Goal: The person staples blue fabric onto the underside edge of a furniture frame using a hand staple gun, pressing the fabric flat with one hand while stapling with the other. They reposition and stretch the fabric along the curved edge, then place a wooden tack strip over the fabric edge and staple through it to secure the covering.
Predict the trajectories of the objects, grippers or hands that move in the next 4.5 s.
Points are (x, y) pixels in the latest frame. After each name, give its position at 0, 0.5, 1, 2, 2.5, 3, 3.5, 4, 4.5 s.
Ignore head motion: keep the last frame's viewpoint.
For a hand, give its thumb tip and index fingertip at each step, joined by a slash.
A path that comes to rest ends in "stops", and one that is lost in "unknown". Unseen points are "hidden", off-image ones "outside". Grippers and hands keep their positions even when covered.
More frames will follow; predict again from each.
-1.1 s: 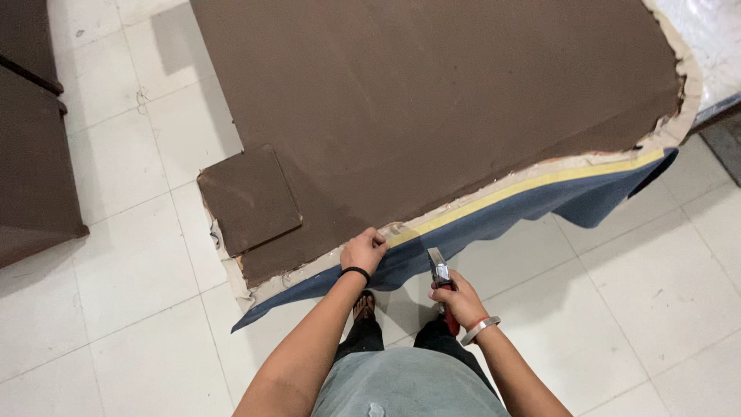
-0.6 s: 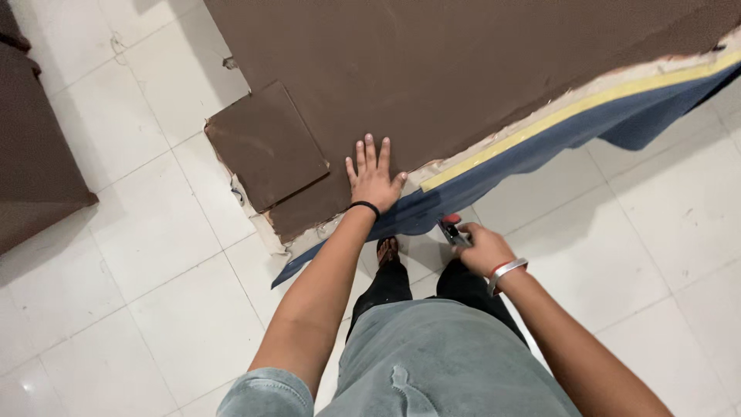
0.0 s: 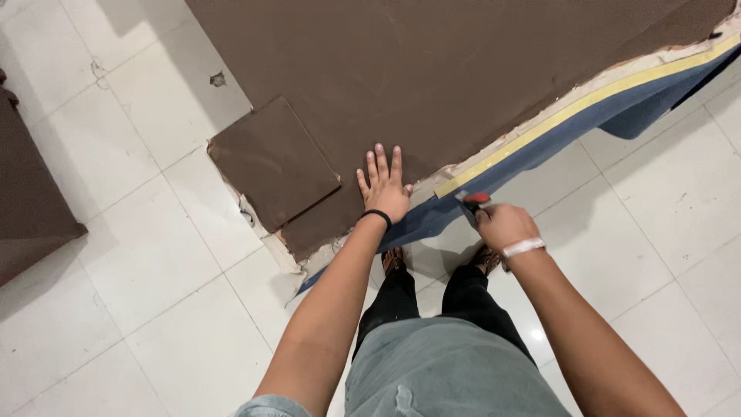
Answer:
metal staple gun with red handle: (474, 207) (457, 201) (476, 217) (563, 208) (501, 178) (497, 173) (518, 156) (532, 196) (596, 196)
left hand: (410, 185)/(396, 144) (408, 186)/(398, 146) (409, 186)/(399, 146) (437, 194)/(385, 148) (432, 190)/(380, 144) (431, 191)/(381, 144) (431, 192)/(379, 146) (431, 190)/(379, 143) (438, 188)/(429, 146)
right hand: (473, 214)/(478, 216) (458, 212)/(467, 213) (473, 225)/(481, 227) (581, 213)/(558, 205) (499, 196)/(500, 179) (499, 195)/(501, 183) (515, 170)/(518, 167) (530, 217)/(529, 207) (583, 209)/(579, 205)

